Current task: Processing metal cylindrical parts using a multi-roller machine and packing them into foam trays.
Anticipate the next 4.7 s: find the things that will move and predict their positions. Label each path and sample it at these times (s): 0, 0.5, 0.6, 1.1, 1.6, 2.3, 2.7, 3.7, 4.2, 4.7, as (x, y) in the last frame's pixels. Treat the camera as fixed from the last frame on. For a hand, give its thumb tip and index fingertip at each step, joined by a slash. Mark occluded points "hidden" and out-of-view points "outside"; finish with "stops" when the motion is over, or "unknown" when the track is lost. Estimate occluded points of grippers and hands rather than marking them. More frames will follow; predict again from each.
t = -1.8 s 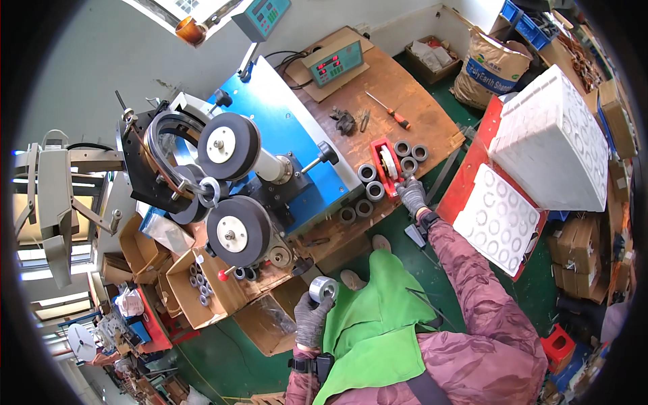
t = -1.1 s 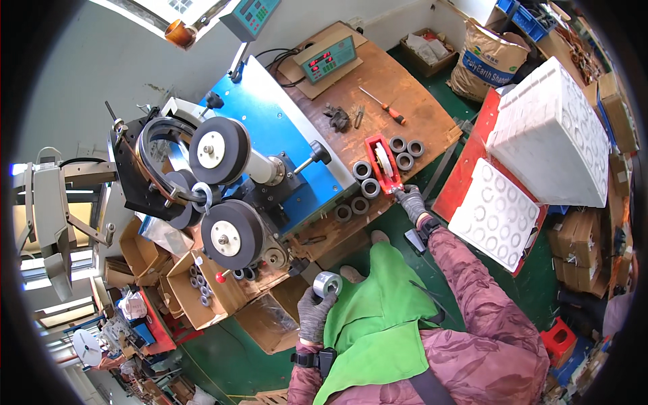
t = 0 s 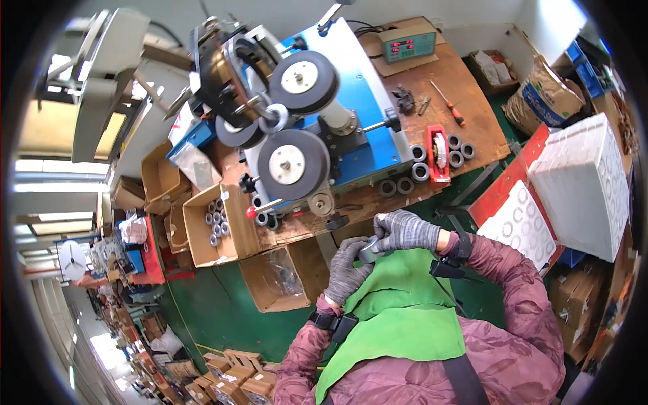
tape-wrapped metal ring: (371, 249) (294, 253) (269, 248) (230, 247) hidden hidden hidden hidden hidden hidden
white foam trays with ring marks: (582, 182) (582, 182) (582, 182) (582, 182) (582, 182) (582, 182) (582, 182) (595, 174) (627, 159) (549, 251)
left hand: (371, 263)/(369, 244) (295, 263)/(299, 248) (268, 257)/(275, 245) (229, 238)/(231, 237) (257, 219)/(258, 218) (464, 202)/(464, 199) (546, 159)/(543, 159) (572, 135)/(574, 131) (599, 131)/(608, 119) (494, 243)/(496, 223)
right hand: (377, 250)/(383, 234) (399, 237)/(405, 230) (418, 233)/(421, 230) (444, 283)/(446, 287) (443, 289)/(446, 293) (521, 306)/(518, 309) (570, 286)/(566, 286) unknown

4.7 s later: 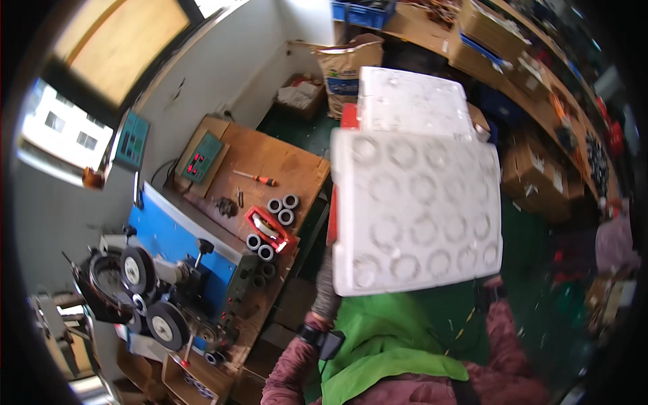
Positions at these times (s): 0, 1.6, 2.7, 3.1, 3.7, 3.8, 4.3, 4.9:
white foam trays with ring marks: (417, 211) (400, 212) (400, 212) hidden hidden hidden hidden hidden
white foam tray stack marked 63: (413, 103) (413, 103) (438, 119) (408, 206) (405, 206) (405, 207) (394, 208) (384, 213)
left hand: (344, 265)/(336, 247) (325, 230)/(327, 225) (385, 210)/(367, 178) (373, 268)/(360, 250) (371, 261)/(358, 244) (370, 260)/(357, 244) (342, 284)/(338, 280) (378, 268)/(374, 256)

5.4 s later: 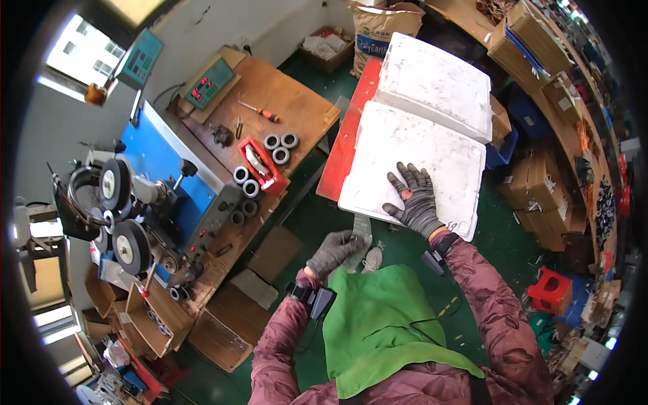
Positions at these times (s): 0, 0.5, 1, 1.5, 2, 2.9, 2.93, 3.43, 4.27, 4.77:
white foam tray stack marked 63: (415, 170) (412, 172) (403, 176) (398, 174) (382, 169) (402, 172) (401, 170) (409, 170) (403, 171) (410, 187)
clear tape strip: (359, 238) (359, 176) hidden hidden hidden hidden hidden hidden hidden hidden
clear tape strip: hidden hidden hidden hidden (399, 242) (455, 252) (452, 246) (452, 200) hidden hidden
left hand: (364, 243)/(365, 243) (363, 148)/(366, 159) (357, 152)/(360, 162) (373, 168)/(372, 159) (359, 162)/(362, 155) (372, 167)/(372, 159) (371, 167)/(372, 160) (373, 170)/(374, 162) (360, 243)/(359, 236) (337, 205)/(340, 208)
right hand: (386, 207)/(391, 174) (390, 199)/(395, 175) (350, 227)/(350, 218) (411, 245)/(418, 242) (397, 253)/(402, 247) (452, 253)/(447, 252) (452, 244)/(448, 245) (466, 182)/(452, 190) (467, 189)/(459, 191) (462, 197)/(466, 202)

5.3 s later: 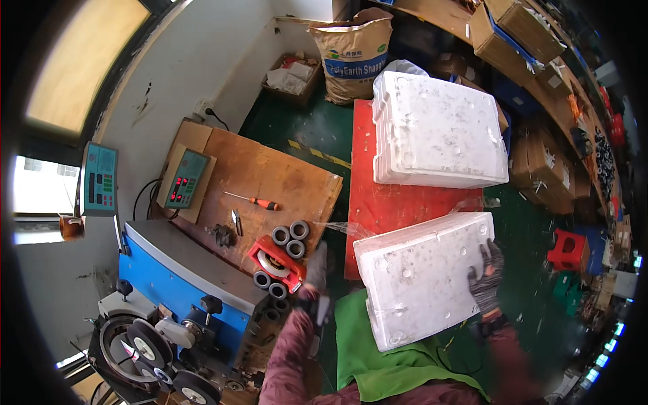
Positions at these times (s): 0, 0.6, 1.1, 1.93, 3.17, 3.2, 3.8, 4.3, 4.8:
clear tape strip: (342, 228) (355, 184) (392, 270) hidden hidden hidden hidden hidden hidden
clear tape strip: hidden (468, 203) (468, 203) hidden (493, 187) (491, 190) (493, 236) (489, 249) hidden
left hand: (327, 264)/(326, 257) (329, 185)/(335, 189) (384, 322)/(397, 300) (410, 247)/(406, 225) (422, 256)/(421, 232) (424, 257)/(423, 233) (437, 259)/(435, 236) stops
right hand: (465, 268)/(479, 244) (448, 268)/(457, 248) (444, 268)/(453, 247) (440, 269)/(450, 247) (492, 197)/(490, 192) (491, 198)/(489, 192) (491, 246)/(488, 242) (493, 271)/(484, 262) (471, 257)/(462, 241)

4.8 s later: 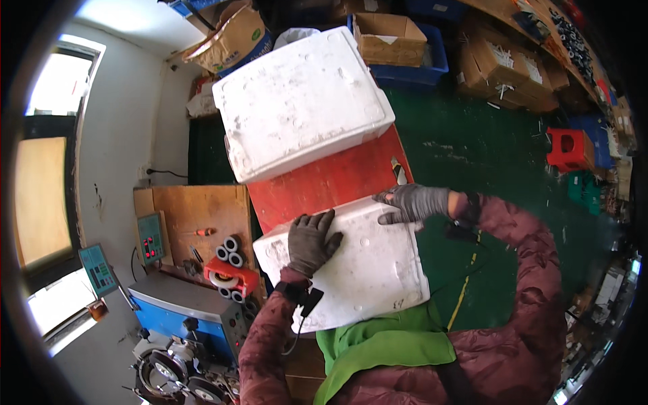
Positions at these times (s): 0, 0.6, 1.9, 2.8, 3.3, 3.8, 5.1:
white foam tray stack marked 63: (344, 265) (340, 257) (331, 230) (339, 224) (339, 224) (333, 223) (473, 167)
utility knife: (399, 172) (399, 172) (399, 172) (418, 174) (355, 229) (357, 226) (496, 142)
red-topped metal cart: (324, 184) (324, 184) (324, 184) (324, 184) (324, 184) (276, 190) (392, 208)
left hand: (340, 236)/(331, 212) (255, 293)/(257, 283) (270, 264)/(274, 255) (255, 284)/(261, 277) (273, 268)/(279, 264) (285, 238)/(288, 231) (316, 363)/(317, 358)
right hand: (384, 225)/(380, 205) (436, 241)/(429, 238) (404, 203)/(394, 189) (420, 186)/(426, 178) (373, 242)/(373, 218) (351, 249)/(354, 222) (443, 267)/(439, 259)

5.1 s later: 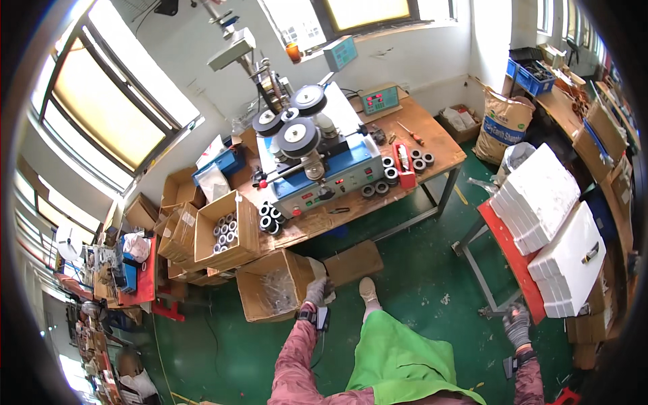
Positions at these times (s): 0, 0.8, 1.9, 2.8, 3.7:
black roller on red-knobbed lever arm: (298, 137) (298, 137) (311, 146) (281, 175) (277, 179)
left hand: (325, 279)/(329, 280) (302, 216)/(314, 217) (276, 193)/(265, 185) (320, 191)/(322, 189) (300, 126)/(304, 126)
right hand: (506, 316)/(511, 306) (452, 299)/(455, 297) (330, 123)/(331, 126) (305, 127)/(307, 136) (294, 115)/(296, 112)

